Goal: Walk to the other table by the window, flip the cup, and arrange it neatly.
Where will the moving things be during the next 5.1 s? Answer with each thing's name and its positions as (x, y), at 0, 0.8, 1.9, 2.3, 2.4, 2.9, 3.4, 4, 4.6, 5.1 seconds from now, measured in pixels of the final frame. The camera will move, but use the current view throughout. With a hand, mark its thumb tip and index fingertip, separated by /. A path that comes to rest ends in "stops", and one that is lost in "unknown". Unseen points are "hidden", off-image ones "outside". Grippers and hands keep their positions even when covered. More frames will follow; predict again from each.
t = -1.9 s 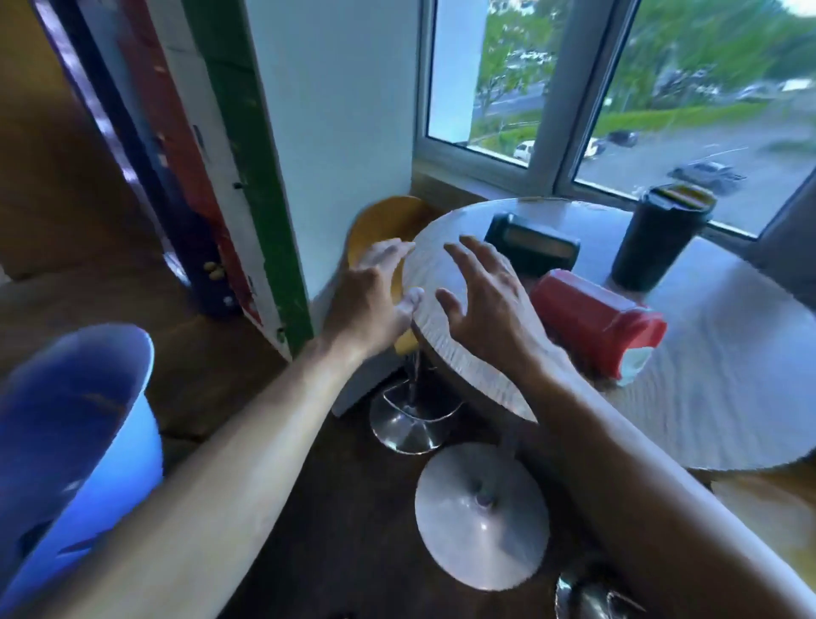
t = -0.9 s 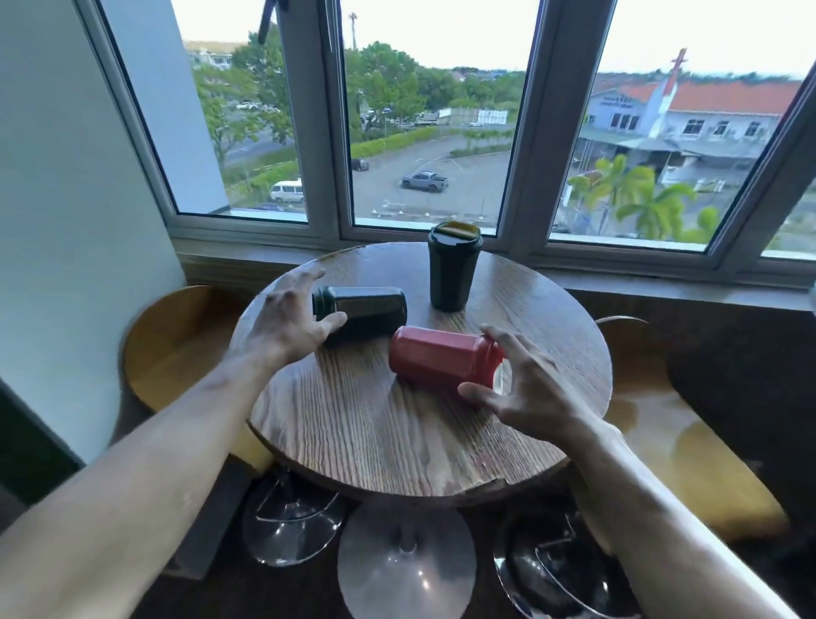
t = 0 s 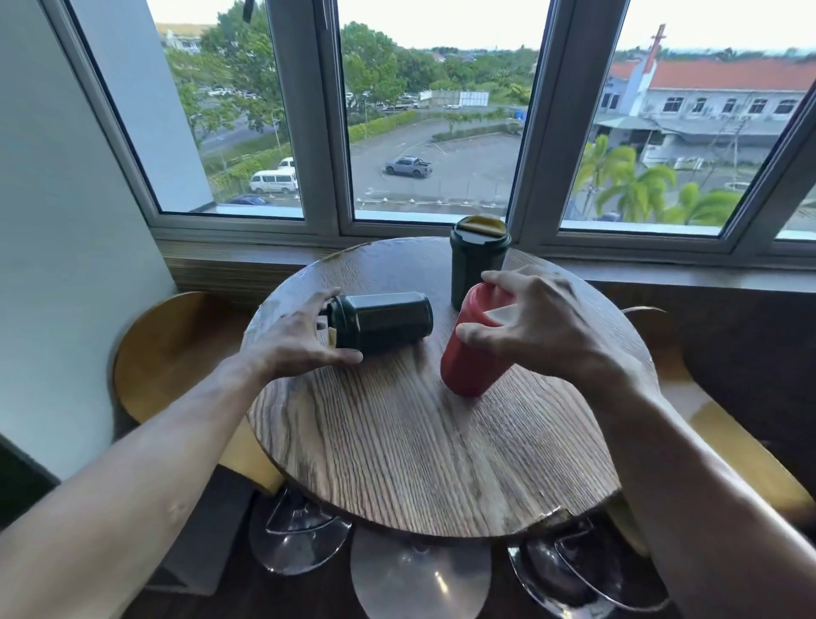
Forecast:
dark green cup with yellow lid flap: (379, 322) (378, 319) (399, 331) (408, 333) stops
dark green cup with yellow lid flap: (478, 260) (478, 260) (478, 260) (478, 260) (478, 260) (478, 260) (478, 260) (475, 264) (459, 269) (448, 282)
left hand: (360, 358)/(343, 290) (364, 353)/(343, 292) (420, 324)/(394, 261) (428, 331)/(401, 262) (428, 333)/(401, 264) (422, 335)/(406, 267) (427, 330)/(408, 260) (435, 307)/(413, 249) (434, 310)/(407, 250) (433, 310)/(404, 254)
right hand: (458, 329)/(484, 276) (450, 329)/(487, 269) (457, 334)/(489, 270) (458, 336)/(492, 273) (458, 337)/(491, 276) (462, 336)/(485, 275) (458, 327)/(489, 266) (445, 224)/(476, 200) (437, 243)/(445, 223) (420, 269)/(423, 243)

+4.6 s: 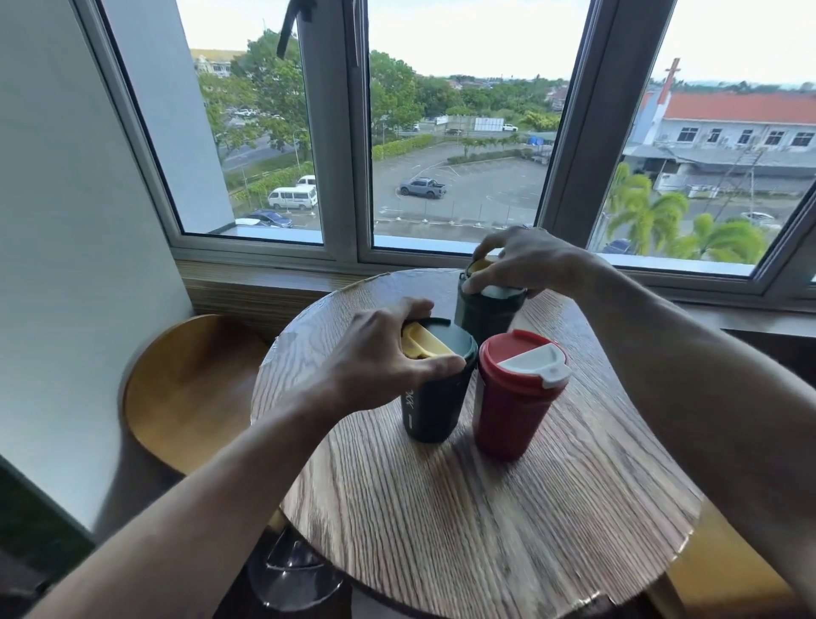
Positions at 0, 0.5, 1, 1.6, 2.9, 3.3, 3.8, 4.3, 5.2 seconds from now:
dark green cup with yellow lid flap: (486, 311) (475, 326) (476, 318) stops
left hand: (465, 363)/(436, 295) (464, 363)/(432, 298) (453, 374)/(412, 295) (451, 391)/(418, 317) (458, 382)/(420, 312) (455, 380)/(410, 303) (462, 384)/(420, 307) (456, 386)/(413, 310) (464, 387)/(413, 311)
right hand: (465, 285)/(473, 263) (447, 313)/(450, 283) (493, 309)/(510, 269) (523, 406)/(530, 332) (535, 399)/(527, 319) (536, 387)/(534, 302) (527, 380)/(530, 307) (520, 376)/(525, 309) (519, 388)/(525, 310)

